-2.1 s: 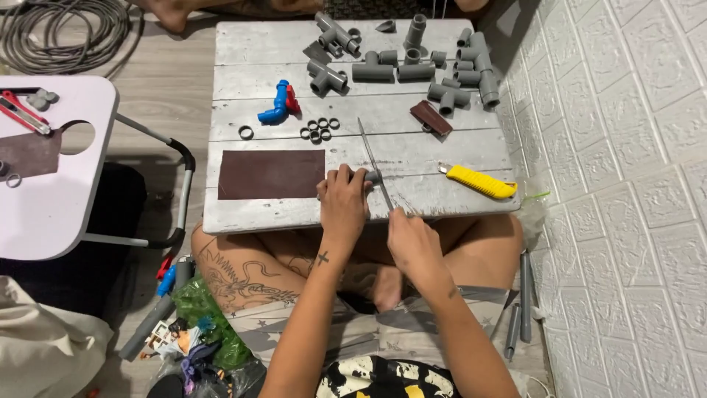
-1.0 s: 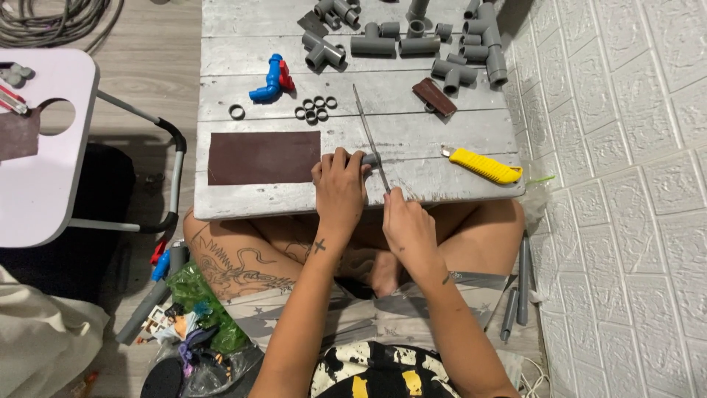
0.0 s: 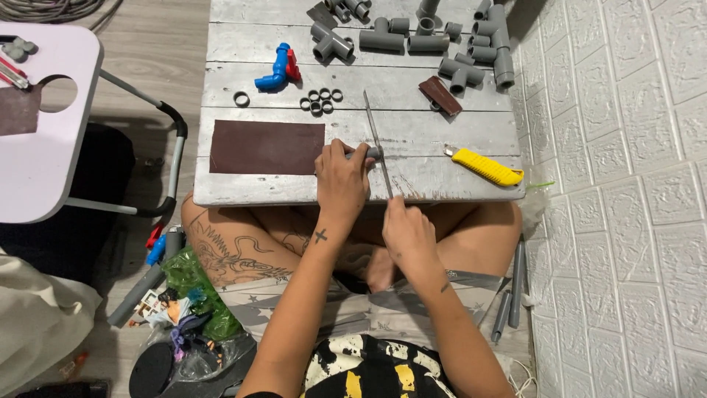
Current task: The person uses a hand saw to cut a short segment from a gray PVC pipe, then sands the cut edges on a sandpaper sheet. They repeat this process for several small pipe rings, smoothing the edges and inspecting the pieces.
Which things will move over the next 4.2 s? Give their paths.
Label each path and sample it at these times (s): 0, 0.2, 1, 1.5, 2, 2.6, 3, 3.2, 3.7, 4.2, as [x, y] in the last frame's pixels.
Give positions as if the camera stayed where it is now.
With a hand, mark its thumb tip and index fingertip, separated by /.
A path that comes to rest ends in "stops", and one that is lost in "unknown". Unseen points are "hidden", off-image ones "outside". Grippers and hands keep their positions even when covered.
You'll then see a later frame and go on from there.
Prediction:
thin metal hacksaw blade: [379, 149] [388, 183] [388, 181] [391, 191] [386, 178] [390, 187] [390, 185] [390, 187] [375, 163] [381, 148]
right hand: [393, 204]/[396, 215] [399, 240]/[404, 246] [398, 236]/[403, 256] [403, 248]/[409, 267] [391, 233]/[399, 249] [401, 240]/[410, 259] [402, 239]/[411, 262] [406, 239]/[410, 261] [391, 214]/[389, 225] [389, 206]/[394, 219]

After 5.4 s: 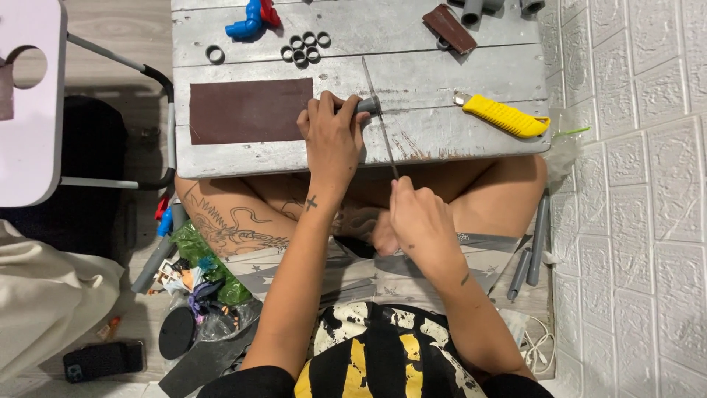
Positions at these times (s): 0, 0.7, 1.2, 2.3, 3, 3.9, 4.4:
thin metal hacksaw blade: [381, 124] [379, 109] [372, 92] [375, 108] [385, 138] [381, 135] [394, 133]
right hand: [393, 184]/[401, 203] [393, 171]/[397, 190] [385, 153]/[393, 174] [392, 174]/[398, 191] [400, 196]/[409, 220] [399, 200]/[405, 213] [404, 206]/[407, 214]

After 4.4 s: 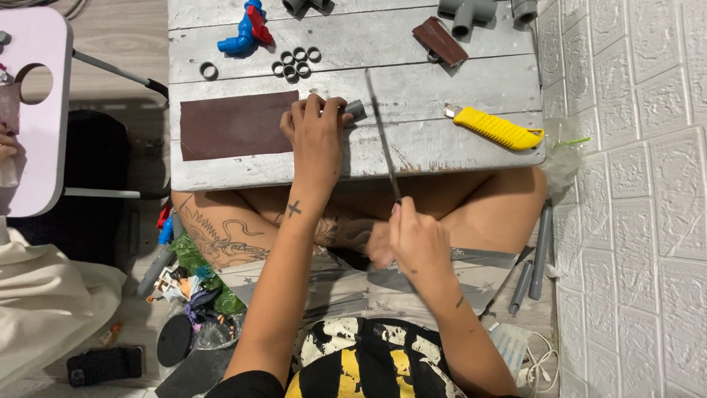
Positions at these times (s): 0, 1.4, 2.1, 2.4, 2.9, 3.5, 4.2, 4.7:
thin metal hacksaw blade: [383, 139] [373, 143] [369, 135] [367, 121] [361, 101] [358, 90] [365, 108] [357, 86]
right hand: [393, 211]/[397, 219] [390, 211]/[391, 219] [382, 205]/[387, 213] [381, 189]/[387, 198] [375, 171]/[384, 181] [377, 159]/[381, 167] [384, 178]/[390, 189] [377, 152]/[382, 163]

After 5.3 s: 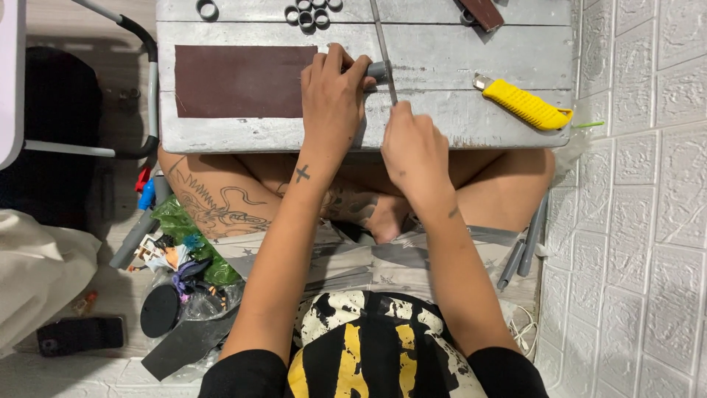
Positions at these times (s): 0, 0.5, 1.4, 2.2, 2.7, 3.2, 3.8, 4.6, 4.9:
thin metal hacksaw blade: [382, 40] [384, 43] [390, 74] [398, 106] [394, 95] [387, 62] [386, 56] [400, 117] [383, 55]
right hand: [396, 117]/[401, 127] [403, 119]/[406, 132] [406, 152]/[409, 163] [409, 179]/[416, 197] [405, 171]/[411, 192] [399, 132]/[402, 148] [406, 131]/[406, 149] [412, 189]/[415, 211] [406, 127]/[407, 149]

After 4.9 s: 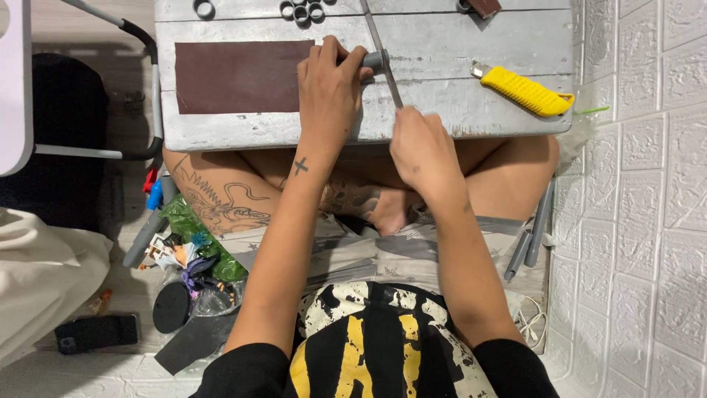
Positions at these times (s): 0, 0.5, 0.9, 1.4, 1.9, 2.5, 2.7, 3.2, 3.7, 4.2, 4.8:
thin metal hacksaw blade: [379, 44] [387, 78] [388, 86] [383, 62] [380, 56] [389, 75] [387, 76] [386, 75] [387, 77] [396, 84] [399, 91]
right hand: [405, 117]/[406, 139] [404, 150]/[408, 173] [405, 158]/[411, 186] [405, 140]/[404, 159] [399, 130]/[402, 147] [406, 146]/[408, 159] [398, 151]/[402, 157] [395, 153]/[399, 165] [395, 155]/[401, 159] [408, 169]/[412, 182] [409, 171]/[413, 192]

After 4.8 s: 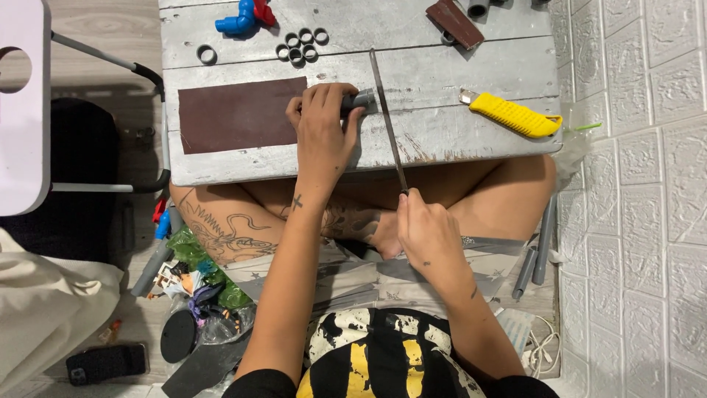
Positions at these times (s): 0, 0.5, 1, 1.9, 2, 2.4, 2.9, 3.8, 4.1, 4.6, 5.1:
thin metal hacksaw blade: [389, 126] [383, 130] [379, 134] [374, 109] [373, 110] [375, 115] [375, 121] [374, 128] [370, 110] [368, 109] [378, 136]
right hand: [402, 199]/[408, 218] [398, 202]/[403, 217] [394, 207]/[400, 221] [391, 184]/[400, 200] [391, 183]/[399, 200] [389, 188]/[399, 205] [390, 192]/[397, 208] [386, 201]/[392, 216] [386, 186]/[396, 199] [387, 175]/[395, 192] [395, 206]/[402, 221]

